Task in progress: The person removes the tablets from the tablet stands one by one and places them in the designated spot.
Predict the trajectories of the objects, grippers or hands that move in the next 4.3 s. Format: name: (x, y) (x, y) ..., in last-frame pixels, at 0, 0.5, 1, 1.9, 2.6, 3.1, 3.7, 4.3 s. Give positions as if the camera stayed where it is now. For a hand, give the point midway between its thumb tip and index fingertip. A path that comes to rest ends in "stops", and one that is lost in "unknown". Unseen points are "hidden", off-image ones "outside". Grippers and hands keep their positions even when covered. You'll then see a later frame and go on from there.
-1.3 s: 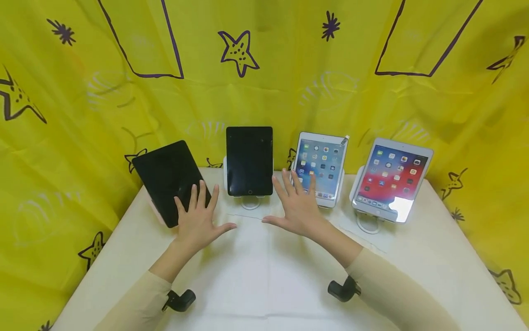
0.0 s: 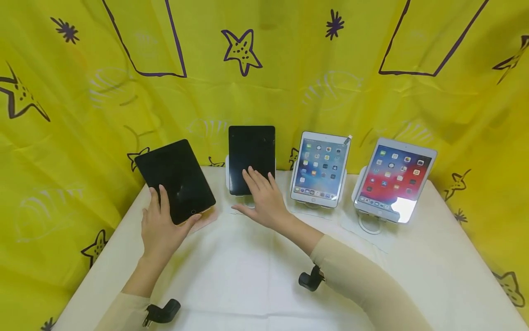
left hand: (185, 201) (168, 204) (166, 205) (168, 206) (166, 210) (166, 210) (165, 209) (162, 208)
right hand: (242, 190) (229, 189) (221, 188) (208, 187) stops

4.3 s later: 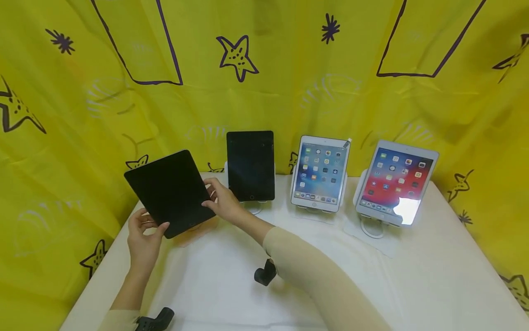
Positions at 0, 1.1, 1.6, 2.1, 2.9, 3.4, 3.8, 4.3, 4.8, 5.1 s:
black tablet: (171, 193) (189, 205) (204, 210) (226, 217) (244, 247) (235, 257) (224, 258) (213, 259) (206, 257) (206, 257)
left hand: (160, 217) (171, 226) (185, 230) (206, 232) (225, 257) (218, 266) (206, 268) (195, 269) (188, 267) (187, 266)
right hand: (205, 194) (223, 212) (237, 217) (255, 228) (272, 256) (263, 265) (251, 267) (240, 267) (232, 265) (231, 265)

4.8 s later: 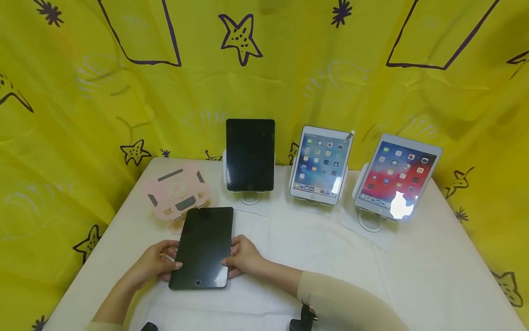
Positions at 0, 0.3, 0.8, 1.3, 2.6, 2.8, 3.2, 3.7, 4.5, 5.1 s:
left hand: (184, 256) (184, 255) (181, 256) (182, 249) (217, 186) (222, 178) (231, 172) (229, 164) (236, 161) (236, 163)
right hand: (229, 256) (228, 256) (230, 258) (231, 250) (243, 193) (250, 184) (258, 177) (270, 162) stops

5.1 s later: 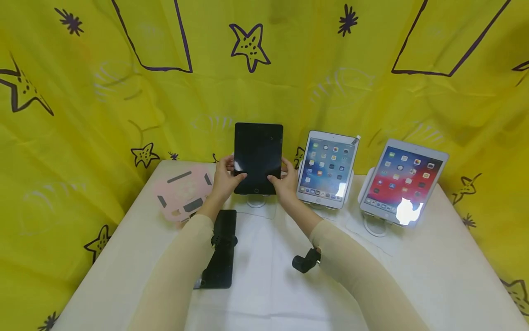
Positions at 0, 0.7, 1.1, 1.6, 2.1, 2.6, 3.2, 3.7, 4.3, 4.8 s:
black tablet: (258, 159) (261, 159) (260, 160) (255, 162) (258, 170) (264, 183) (266, 201) (266, 214) (267, 232) (264, 242)
left hand: (243, 166) (244, 163) (243, 162) (240, 163) (243, 171) (247, 185) (249, 204) (250, 215) (250, 230) (249, 241)
right hand: (279, 166) (282, 166) (280, 166) (277, 167) (281, 174) (286, 188) (290, 204) (291, 217) (291, 235) (289, 245)

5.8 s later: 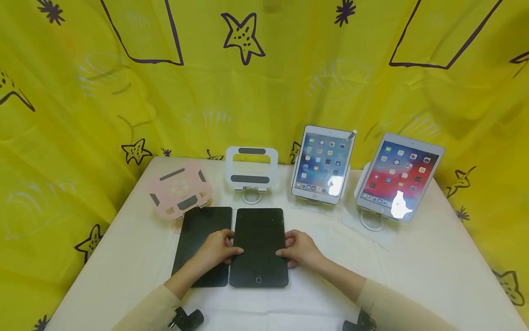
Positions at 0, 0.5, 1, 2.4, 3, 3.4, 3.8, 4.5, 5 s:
left hand: (243, 244) (243, 239) (249, 228) (274, 204) (281, 190) (282, 178) (292, 174) (302, 170) (304, 168)
right hand: (284, 247) (282, 249) (286, 236) (307, 207) (319, 193) (332, 185) (341, 180) (350, 173) (346, 175)

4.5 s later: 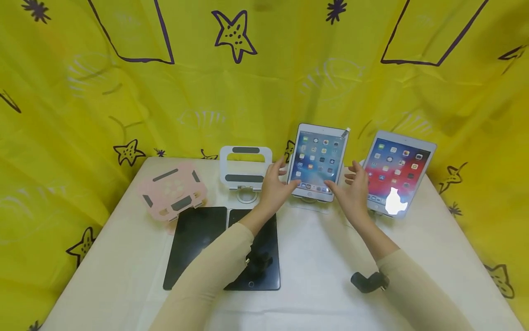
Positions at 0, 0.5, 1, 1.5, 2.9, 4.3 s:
white tablet with blue screen: (317, 163) (318, 163) (318, 163) (318, 163) (320, 165) (316, 202)
left hand: (296, 168) (299, 166) (299, 165) (300, 167) (299, 167) (295, 205)
right hand: (344, 171) (340, 173) (340, 169) (340, 169) (343, 172) (344, 206)

